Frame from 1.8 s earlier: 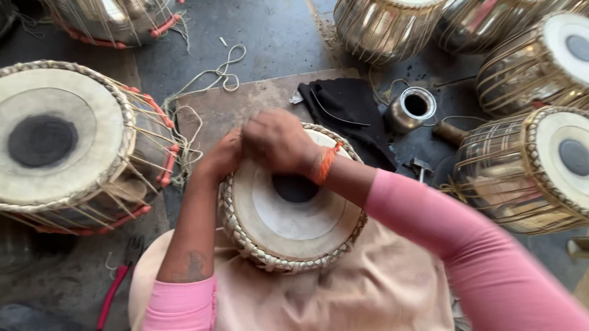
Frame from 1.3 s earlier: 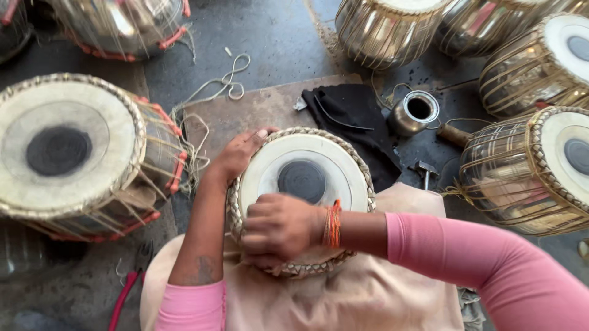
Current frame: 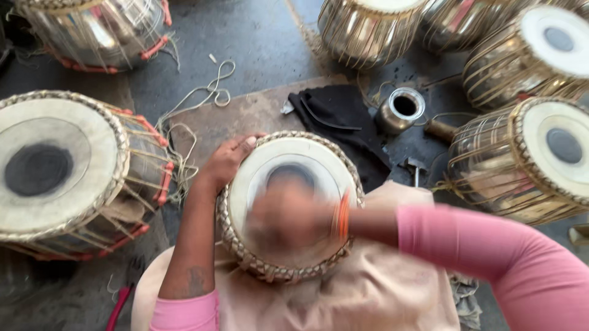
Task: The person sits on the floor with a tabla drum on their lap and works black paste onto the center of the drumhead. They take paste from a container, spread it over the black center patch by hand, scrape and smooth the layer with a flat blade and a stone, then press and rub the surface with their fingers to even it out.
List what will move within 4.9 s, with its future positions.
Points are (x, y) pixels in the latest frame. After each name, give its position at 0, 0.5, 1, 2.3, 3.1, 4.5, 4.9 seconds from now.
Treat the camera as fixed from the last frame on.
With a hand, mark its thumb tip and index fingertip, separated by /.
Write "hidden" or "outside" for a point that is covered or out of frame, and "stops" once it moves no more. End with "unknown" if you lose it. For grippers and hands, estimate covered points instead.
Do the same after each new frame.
left hand: (254, 140)/(266, 140) (247, 138)/(261, 142) (243, 140)/(242, 138) (272, 160)/(269, 163) (267, 148)/(263, 149) (294, 155)/(288, 171) (295, 156)/(286, 169)
right hand: (280, 220)/(259, 213) (268, 182)/(248, 176) (264, 190)/(254, 179) (301, 155)/(303, 137) (300, 150)/(302, 133) unknown

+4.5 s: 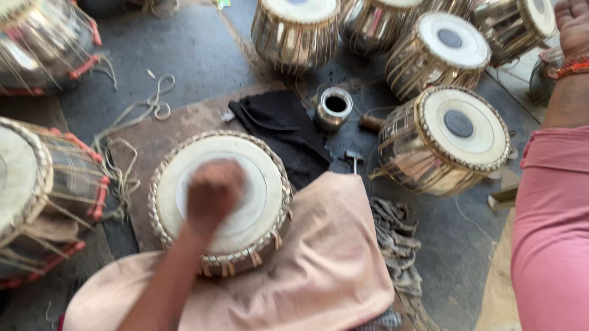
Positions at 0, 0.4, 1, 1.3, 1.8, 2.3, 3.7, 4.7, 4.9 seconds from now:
left hand: (224, 159)/(220, 175) (225, 160)/(218, 173) (223, 164)/(218, 176) (212, 157)/(208, 164) (237, 177)/(226, 181) (215, 161)/(210, 164) (242, 169)/(230, 163) (242, 176)/(233, 178) (232, 156)/(221, 156)

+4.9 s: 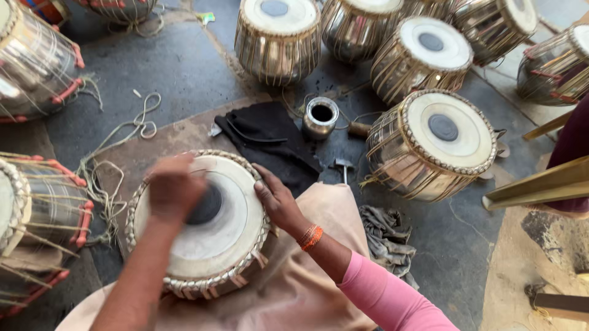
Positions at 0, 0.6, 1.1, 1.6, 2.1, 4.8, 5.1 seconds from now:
wooden tabla drum with leather straps: (200, 223) (203, 224) (203, 224) (214, 219) (220, 214) (204, 224) (204, 224)
left hand: (215, 170)/(204, 171) (218, 171)/(202, 144) (71, 208)/(54, 195) (154, 201)/(150, 187) (172, 194)/(166, 173) (198, 170)/(195, 184) (211, 172)/(204, 185)
right hand: (255, 184)/(255, 165) (216, 221)/(218, 197) (198, 183)/(204, 177) (183, 192)/(190, 186) (202, 163)/(209, 160) unknown

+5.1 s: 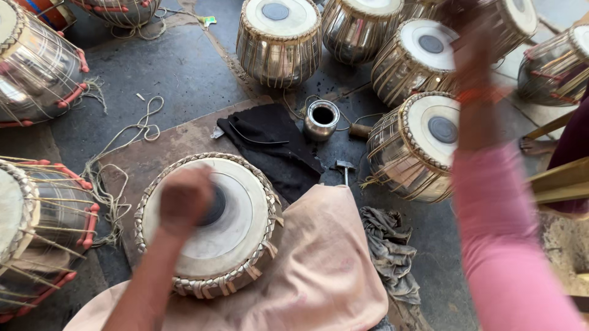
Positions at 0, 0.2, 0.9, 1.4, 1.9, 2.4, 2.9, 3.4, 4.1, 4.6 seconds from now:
thin flat metal blade: (254, 141) (254, 141) (254, 141) (254, 141) (254, 141) (254, 141) (254, 141) (253, 141) (251, 142) (225, 103)
left hand: (214, 174)/(208, 186) (218, 178)/(211, 191) (207, 181)/(202, 189) (194, 176)/(189, 188) (208, 177)/(204, 190) (198, 176)/(192, 179) (183, 173)/(180, 176) (241, 199)/(232, 197) (234, 182)/(227, 192) (220, 190)/(194, 175)
right hand: (430, 25)/(424, 8) (288, 155)/(288, 129) (257, 187)/(254, 168) (356, 87)/(366, 66) outside (254, 186)/(249, 165) (256, 186)/(250, 166) (262, 182)/(257, 163) (271, 144)/(269, 135) (261, 145)/(261, 142)

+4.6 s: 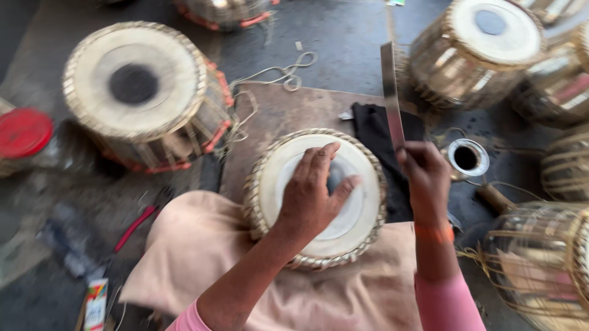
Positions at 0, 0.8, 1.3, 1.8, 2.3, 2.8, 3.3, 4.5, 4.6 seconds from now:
wooden tabla drum with leather straps: (316, 199) (316, 199) (321, 195) (334, 194) (339, 191) (337, 189) (321, 195) (333, 208) (333, 211)
smooth black polishing stone: (331, 179) (335, 172) (332, 171) (322, 185) (358, 115) (295, 193) (378, 173) (376, 129) (376, 130)
left hand: (356, 182)/(340, 153) outside (285, 173)/(263, 148) (291, 174)/(277, 149) (301, 167)/(297, 141) (287, 158)/(288, 135) (278, 166)/(275, 141) (306, 199)/(303, 178) (305, 206)/(302, 185)
right hand: (400, 155)/(401, 152) (376, 201)/(374, 198) (326, 179)/(332, 154) (321, 169)/(334, 168) (337, 121)/(345, 127) (296, 185)/(307, 183) (397, 140)/(389, 148) (383, 126)/(372, 122) (384, 128)/(371, 122)

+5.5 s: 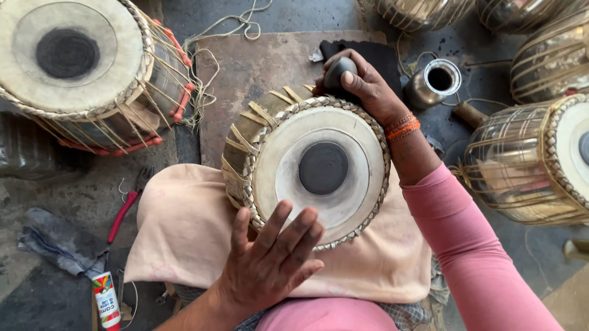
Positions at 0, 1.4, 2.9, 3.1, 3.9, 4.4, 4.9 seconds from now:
wooden tabla drum with leather straps: (309, 167) (304, 159) (303, 145) (303, 145) (304, 146) (299, 148) (296, 146)
smooth black polishing stone: (340, 74) (321, 62) (316, 58) (318, 58) (320, 59) (314, 60) (310, 57)
left hand: (317, 264)/(313, 225) (301, 218)/(273, 171) (354, 216)/(342, 167) (353, 217)/(333, 162) (331, 220)/(315, 164) (354, 153)/(346, 112) (346, 165)/(336, 112)
right hand: (345, 75)/(328, 66) (325, 62)/(313, 60) (318, 53)/(306, 52) (320, 55)/(309, 54) (320, 59)/(312, 59) (312, 55)/(303, 54) (302, 59)/(300, 56)

